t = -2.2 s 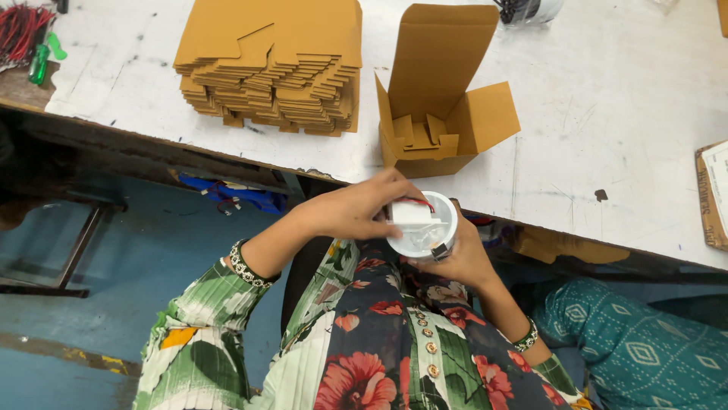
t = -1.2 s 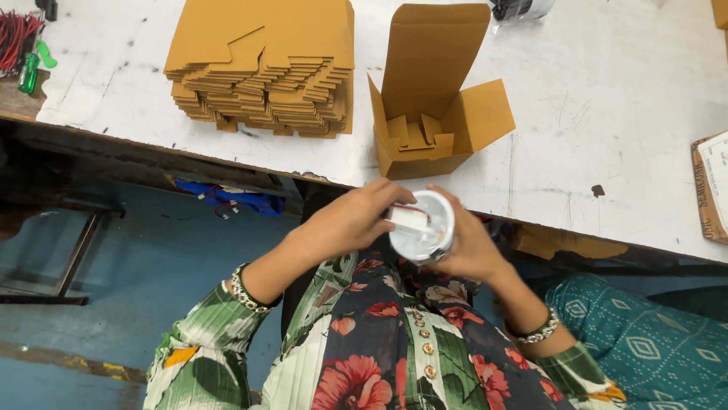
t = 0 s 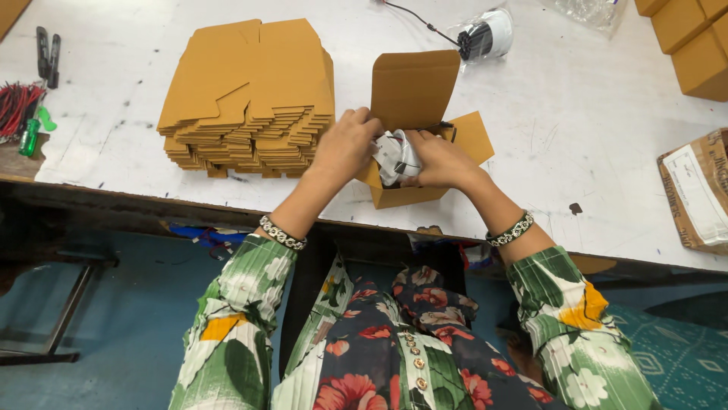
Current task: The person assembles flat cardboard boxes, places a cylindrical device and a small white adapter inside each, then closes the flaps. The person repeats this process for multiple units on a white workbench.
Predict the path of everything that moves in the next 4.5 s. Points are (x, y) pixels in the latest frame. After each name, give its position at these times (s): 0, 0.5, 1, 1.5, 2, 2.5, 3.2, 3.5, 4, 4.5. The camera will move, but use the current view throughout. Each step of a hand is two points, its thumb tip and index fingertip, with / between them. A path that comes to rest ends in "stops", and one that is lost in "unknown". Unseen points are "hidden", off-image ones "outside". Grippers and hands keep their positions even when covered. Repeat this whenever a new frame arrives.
brown cardboard box: (412, 165) (412, 168) (414, 167) (408, 154) (402, 161) (402, 153) (398, 152) (409, 157) (413, 187) (415, 196)
white and black cylindrical light with adapter: (397, 157) (401, 166) (401, 166) (401, 156) (399, 162) (402, 155) (409, 171) (409, 171) (415, 209) (417, 223)
left hand: (371, 145)/(377, 133) (391, 138)/(393, 138) (375, 137)/(376, 139) (369, 137)/(374, 134) (370, 139)/(370, 134) (365, 138)/(365, 132) (349, 123)/(357, 112) (398, 133)/(387, 112) (399, 170)/(392, 142) (399, 173)/(394, 154)
right hand: (406, 187)/(403, 130) (408, 188)/(405, 148) (416, 186)/(419, 161) (447, 132)/(443, 122) (413, 171)/(430, 163) (429, 163)/(438, 147) (464, 124)/(452, 119) (422, 137)/(428, 114) (443, 166)/(441, 158) (435, 180)/(439, 158)

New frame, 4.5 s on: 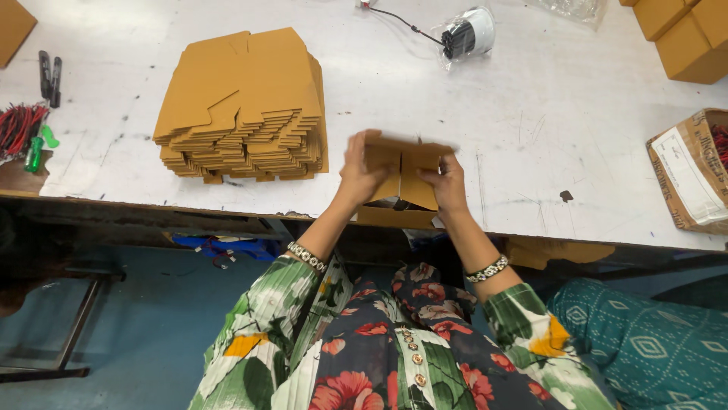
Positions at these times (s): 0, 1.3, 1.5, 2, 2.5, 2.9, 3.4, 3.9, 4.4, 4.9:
brown cardboard box: (400, 186) (392, 177) (393, 179) (398, 174) (400, 170) (419, 169) (538, 142) (542, 104) (630, 14) (630, 14)
left hand: (384, 165)/(378, 147) (371, 209)/(382, 192) (370, 214)/(381, 200) (371, 206)/(384, 193) (372, 206)/(385, 192) (376, 190)/(393, 177) (403, 202)/(405, 187) (438, 208)/(438, 188) (439, 210)/(439, 191) (444, 214)/(444, 194)
right hand: (419, 170)/(422, 148) (417, 202)/(405, 186) (408, 211)/(402, 191) (340, 137)/(352, 100) (361, 165)/(363, 127) (420, 209)/(426, 148) (509, 180)/(547, 144) (509, 139)/(555, 108) (527, 62)/(591, 23) (450, 89)/(476, 41)

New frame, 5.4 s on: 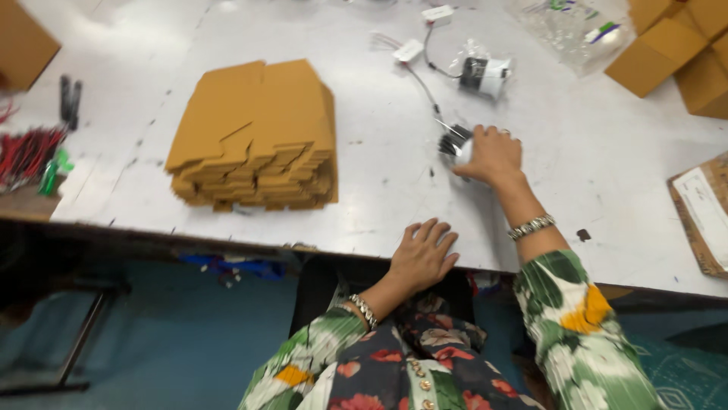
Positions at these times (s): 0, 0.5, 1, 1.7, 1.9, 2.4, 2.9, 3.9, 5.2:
bagged cylindrical light with wired adapter: (461, 148) (492, 200) (506, 198) stops
brown cardboard box: (250, 112) (252, 128) (259, 124) (454, 208) (436, 244) (447, 213) (445, 232) (440, 203) (446, 237)
left hand: (456, 257)/(455, 235) (288, 163)/(273, 147) (294, 153)/(272, 135) (381, 169)/(385, 167) (400, 203)/(396, 199) (381, 225)/(371, 210) (391, 238)/(380, 217) (397, 237)/(405, 216) (429, 273)/(448, 235)
right hand: (457, 171)/(481, 134) (485, 194)/(523, 171) (435, 254)/(447, 235) (462, 224)/(549, 186) (467, 220)/(488, 189) (433, 191)/(425, 170) (419, 242)/(420, 191) (493, 254)/(522, 200) (482, 230)/(487, 192)

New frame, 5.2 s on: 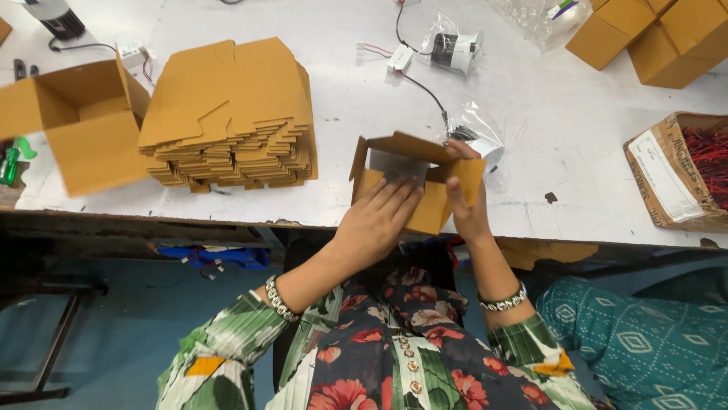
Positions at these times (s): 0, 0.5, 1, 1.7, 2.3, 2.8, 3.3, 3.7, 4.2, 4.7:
brown cardboard box: (415, 182) (411, 184) (398, 184) (392, 180) (399, 147) (398, 145) (399, 143) (395, 152) (567, 117) (476, 72)
left hand: (401, 222)/(417, 183) (337, 175)/(323, 139) (379, 185)/(365, 145) (360, 185)/(372, 192) (372, 185)/(383, 162) (372, 173)/(378, 156) (368, 178)/(377, 156) (363, 214)/(359, 192) (289, 209)/(276, 190) (257, 169)/(247, 158)
right hand: (449, 175)/(453, 141) (440, 188)/(444, 152) (438, 186)/(429, 149) (417, 187)/(417, 164) (396, 195)/(395, 159) (402, 186)/(397, 154) (400, 193)/(400, 156) (422, 184)/(423, 157) (529, 145)/(609, 145) (484, 138)/(499, 126)

